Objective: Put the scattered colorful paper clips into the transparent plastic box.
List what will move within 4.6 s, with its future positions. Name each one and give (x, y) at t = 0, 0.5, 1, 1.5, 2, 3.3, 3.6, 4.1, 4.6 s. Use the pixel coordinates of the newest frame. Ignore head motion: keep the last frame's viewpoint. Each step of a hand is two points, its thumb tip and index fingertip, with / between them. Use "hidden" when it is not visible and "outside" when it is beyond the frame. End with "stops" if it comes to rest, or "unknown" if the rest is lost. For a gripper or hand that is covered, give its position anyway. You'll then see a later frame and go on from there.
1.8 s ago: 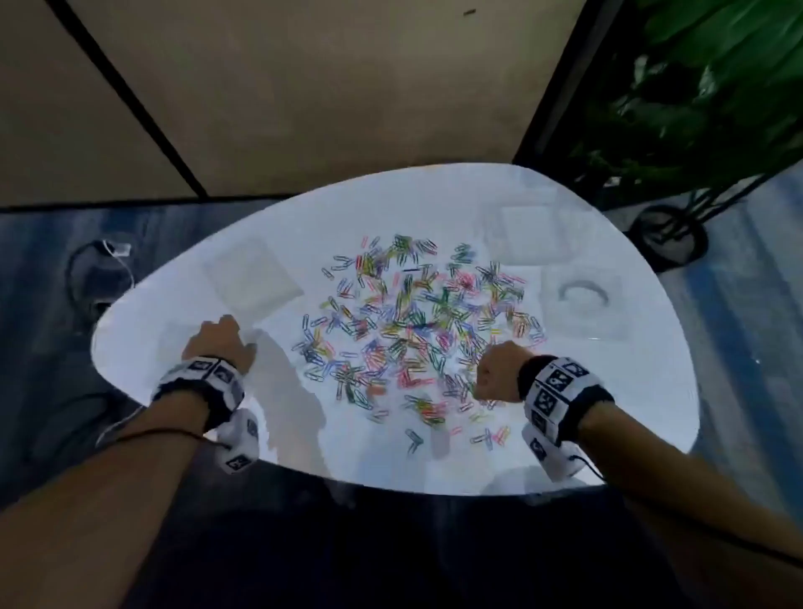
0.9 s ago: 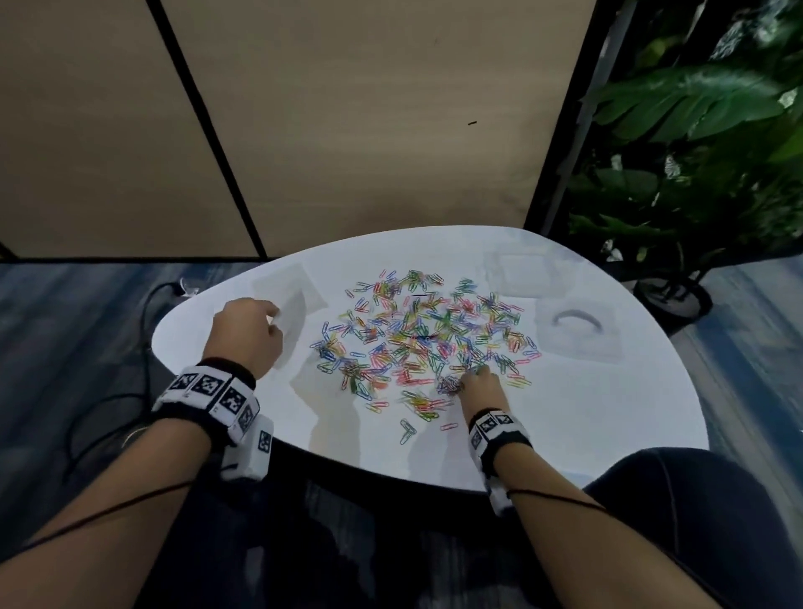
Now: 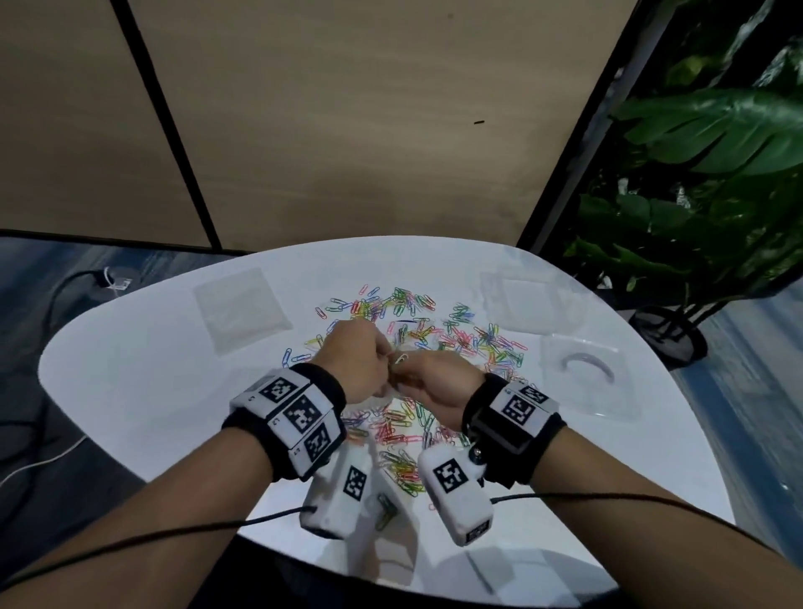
small clear plastic bag: (374, 407) (391, 377) (362, 350) (366, 370) (380, 405) (341, 379) (361, 383) (367, 410) (384, 387)
left hand: (381, 355)/(392, 365) (368, 343)/(378, 337) (342, 327)/(360, 332) (352, 339)/(366, 340) (373, 353)/(387, 366) (329, 335)/(347, 327) (352, 341)/(367, 336) (372, 347)/(387, 340) (352, 329)/(374, 319)
right hand: (393, 379)/(386, 377) (428, 339)/(405, 328) (461, 442)/(455, 392) (461, 409)/(464, 414) (388, 354)/(389, 351) (445, 411)/(447, 414) (420, 329)/(413, 325) (392, 384)/(384, 355) (447, 351)/(447, 339)

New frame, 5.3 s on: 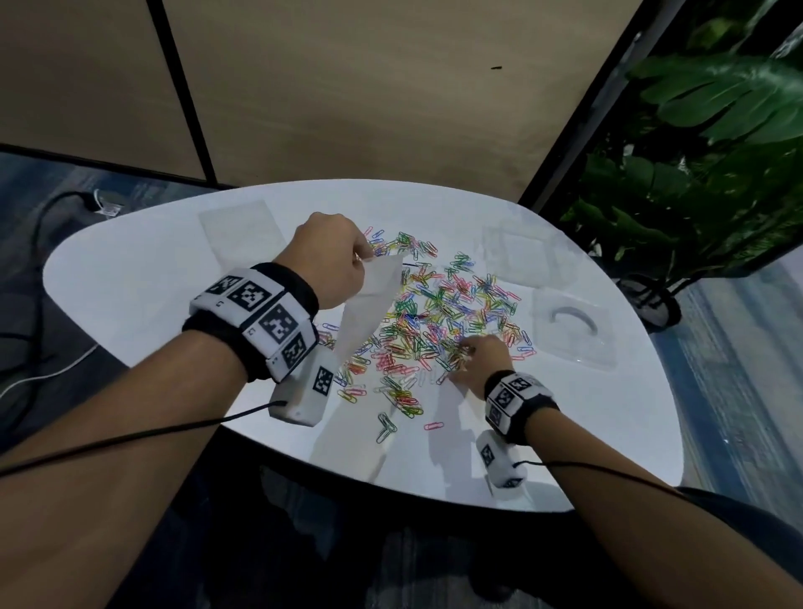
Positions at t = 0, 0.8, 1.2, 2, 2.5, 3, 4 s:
small clear plastic bag: (369, 305) (369, 312) (373, 326) (329, 290) (290, 308) (314, 308) (351, 340)
left hand: (351, 251)/(370, 252) (365, 270)/(373, 274) (375, 277)/(384, 280) (310, 253)/(326, 257) (261, 273)/(281, 278) (299, 271)/(313, 274) (349, 281)/(360, 280)
right hand: (448, 373)/(460, 343) (432, 279)/(426, 285) (389, 300)/(384, 290) (383, 443)/(411, 389) (384, 381)/(378, 381) (399, 287)/(397, 286) (362, 304)/(358, 291)

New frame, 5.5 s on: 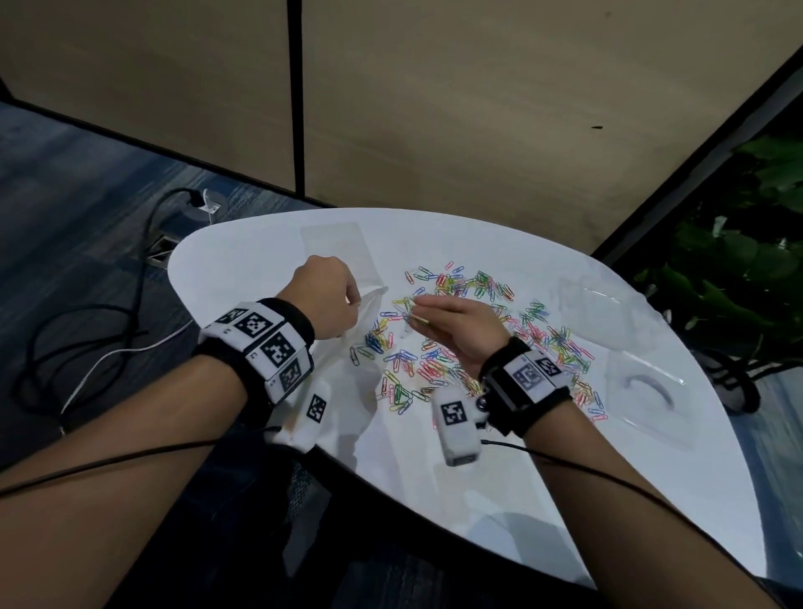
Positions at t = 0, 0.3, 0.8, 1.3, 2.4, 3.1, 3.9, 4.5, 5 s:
small clear plastic bag: (355, 325) (357, 344) (341, 338) (315, 305) (335, 337) (336, 317) (352, 317) (367, 323) (363, 314)
left hand: (347, 300)/(359, 306) (352, 298)/(362, 300) (330, 284)/(342, 285) (300, 274)/(316, 275) (340, 293)/(350, 291) (319, 285)/(335, 289) (338, 293)/(351, 296) (365, 307)/(372, 305) (348, 291)/(361, 289)
right hand: (418, 312)/(416, 303) (370, 304)/(371, 295) (370, 300)/(346, 291) (358, 342)/(359, 323) (342, 304)/(338, 299) (364, 385)/(349, 370) (424, 339)/(422, 332) (373, 316)/(366, 307) (407, 311)/(383, 306)

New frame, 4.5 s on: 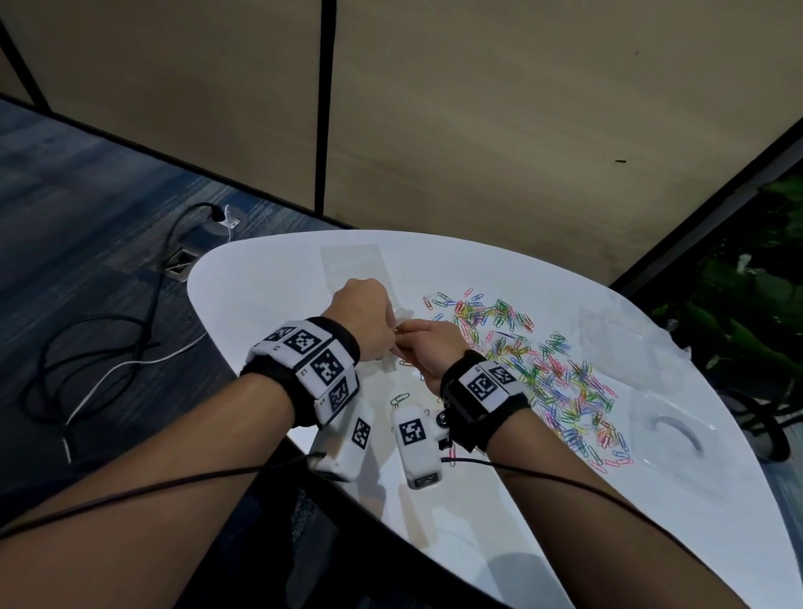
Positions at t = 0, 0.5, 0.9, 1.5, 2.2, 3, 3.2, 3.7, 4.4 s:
small clear plastic bag: (389, 352) (386, 342) (391, 340) (413, 358) (421, 387) (412, 367) (421, 370) (442, 375) (435, 403)
left hand: (388, 335)/(395, 333) (372, 318)/(385, 316) (376, 322)/(383, 316) (401, 341)/(413, 343) (429, 351)/(441, 352) (400, 332)/(413, 336) (413, 337)/(425, 339) (430, 354)/(441, 353) (450, 369)/(459, 365)
right hand: (395, 343)/(388, 334) (430, 341)/(406, 334) (435, 469)/(414, 441) (462, 398)/(459, 393) (438, 364)/(434, 357) (495, 494)/(459, 441) (481, 474)/(470, 455) (505, 374)/(504, 363) (466, 390)/(437, 381)

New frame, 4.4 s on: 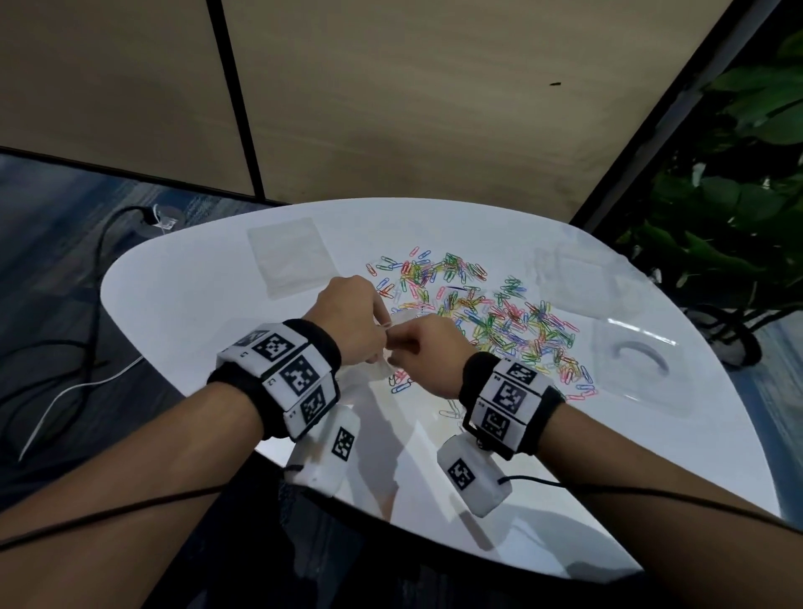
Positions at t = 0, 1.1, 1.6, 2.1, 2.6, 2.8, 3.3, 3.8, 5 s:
small clear plastic bag: (369, 369) (379, 342) (387, 341) (398, 368) (409, 355) (406, 348) (392, 352) stops
left hand: (379, 332)/(389, 325) (364, 324)/(379, 319) (370, 322)/(382, 323) (403, 331)/(413, 329) (402, 326)/(415, 325) (386, 325)/(404, 326) (380, 325)/(392, 322) (383, 321)/(394, 322) (377, 317)/(391, 317)
right hand: (402, 350)/(372, 346) (456, 389)/(463, 336) (461, 359)/(459, 357) (404, 343)/(400, 350) (446, 337)/(426, 331) (511, 398)/(535, 351) (504, 392)/(488, 342) (481, 342)/(484, 347) (471, 422)/(482, 364)

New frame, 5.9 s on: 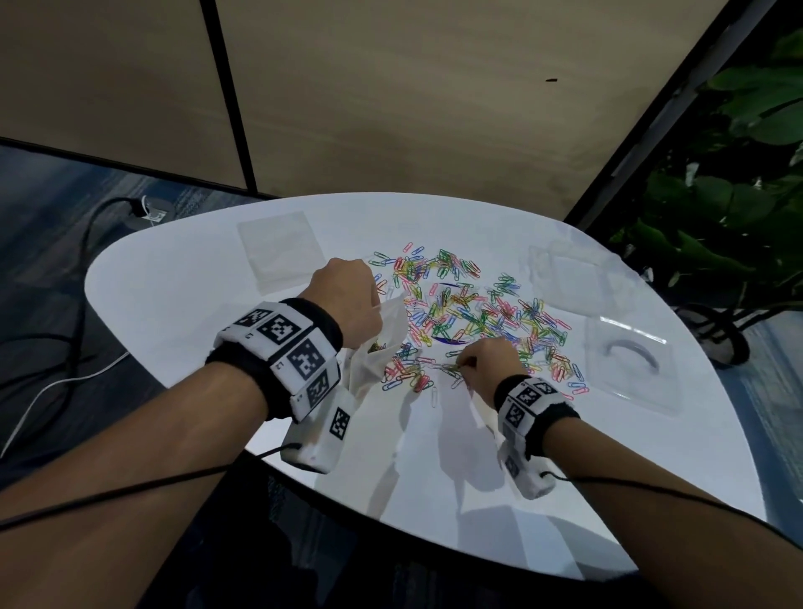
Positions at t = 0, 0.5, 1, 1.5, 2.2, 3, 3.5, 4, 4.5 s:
small clear plastic bag: (379, 343) (387, 342) (385, 364) (381, 368) (326, 346) (330, 343) (336, 355) (333, 336) (335, 335)
left hand: (369, 308)/(377, 312) (379, 307)/(385, 313) (392, 315)/(399, 317) (384, 310)/(394, 317) (315, 296)/(318, 305) (326, 303)/(333, 308) (343, 304)/(353, 312) (313, 291)/(329, 295) (322, 296)/(334, 300)
right hand: (469, 363)/(459, 368) (440, 295)/(432, 297) (400, 329)/(395, 327) (410, 339)/(390, 348) (430, 404)/(441, 355) (451, 343)/(450, 347) (368, 311)/(361, 309) (386, 378)/(363, 363) (438, 394)/(412, 355)

